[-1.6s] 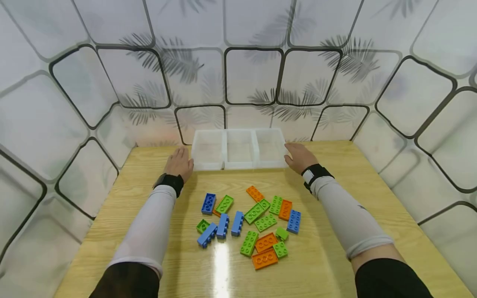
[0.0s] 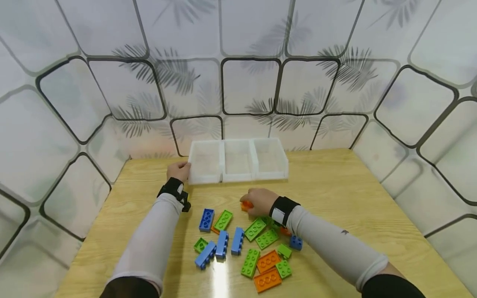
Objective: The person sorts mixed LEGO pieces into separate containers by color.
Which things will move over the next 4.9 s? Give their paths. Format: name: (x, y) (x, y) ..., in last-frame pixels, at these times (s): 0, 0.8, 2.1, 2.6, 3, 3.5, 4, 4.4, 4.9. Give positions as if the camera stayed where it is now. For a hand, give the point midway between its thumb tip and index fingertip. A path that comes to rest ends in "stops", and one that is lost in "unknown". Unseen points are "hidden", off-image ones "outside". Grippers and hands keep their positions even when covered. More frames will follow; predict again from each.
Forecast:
orange flat LEGO plate: (247, 205) (264, 153) (261, 167) (267, 167) stops
green flat LEGO plate: (254, 230) (254, 230) (254, 230) (254, 230) (254, 230) (254, 232) (253, 232) (255, 227) (260, 195)
right hand: (244, 206) (262, 154) (261, 164) (264, 169) (248, 212) (250, 234) (248, 233) (248, 231) (254, 197)

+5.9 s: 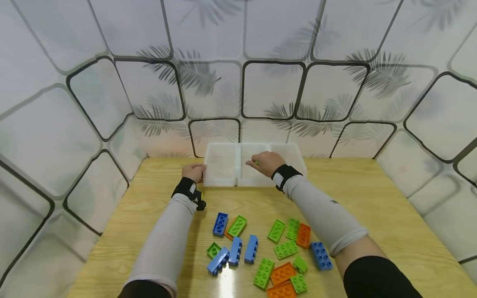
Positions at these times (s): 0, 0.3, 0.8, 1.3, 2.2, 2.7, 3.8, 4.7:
green flat LEGO plate: (256, 162) hidden hidden hidden (254, 177) stops
blue LEGO brick: (251, 248) (251, 248) (251, 248) (251, 248) (251, 248) (249, 251) (256, 223) hidden
right hand: (251, 167) (250, 168) (245, 173) (243, 171) (244, 207) (244, 251) (254, 224) (214, 174)

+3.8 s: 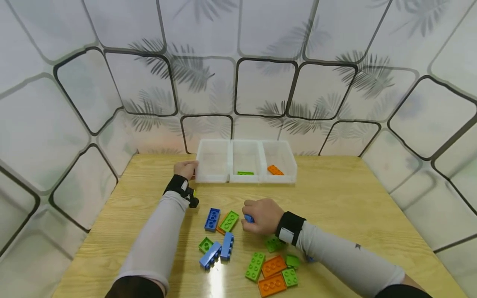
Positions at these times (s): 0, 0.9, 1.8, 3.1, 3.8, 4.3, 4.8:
blue LEGO brick: (249, 219) hidden hidden (217, 170) stops
green LEGO brick: (269, 225) (269, 225) (269, 225) (269, 225) (269, 227) (268, 206) hidden
right hand: (247, 220) (207, 171) (204, 170) (260, 207) (261, 225) (267, 208) (253, 183)

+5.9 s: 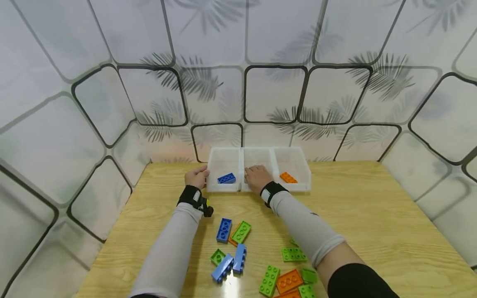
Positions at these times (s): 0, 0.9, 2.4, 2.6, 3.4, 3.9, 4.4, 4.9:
orange LEGO brick: (311, 242) (311, 242) hidden (308, 208) (290, 183) (281, 172) stops
right hand: (245, 172) (272, 187) (308, 221) (306, 209) (281, 170) (279, 165) (280, 167) (283, 194)

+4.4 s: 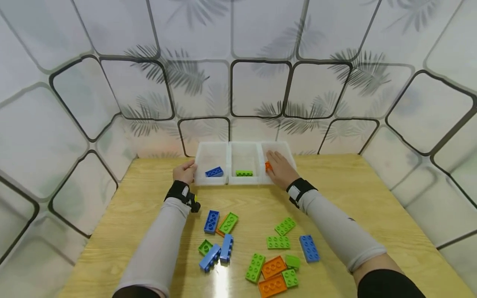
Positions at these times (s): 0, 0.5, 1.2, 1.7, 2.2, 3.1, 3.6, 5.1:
blue flat LEGO plate: (309, 248) (309, 248) (309, 247) (305, 242) (302, 238) hidden hidden hidden
right hand: (267, 161) (269, 186) (299, 233) (298, 236) (294, 238) (265, 216) (215, 183) (203, 162)

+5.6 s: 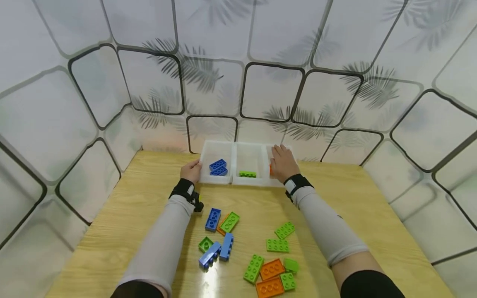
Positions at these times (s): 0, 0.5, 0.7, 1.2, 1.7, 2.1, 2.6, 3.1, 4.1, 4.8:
dark blue LEGO brick: (213, 219) (213, 219) (213, 219) (213, 219) (213, 219) (215, 217) (216, 221) (218, 213) hidden (218, 174)
left hand: (200, 161) (200, 161) (200, 161) (199, 170) (219, 201) (225, 211) (225, 213) (220, 217) (224, 196) (222, 178)
right hand: (271, 154) (297, 163) stops

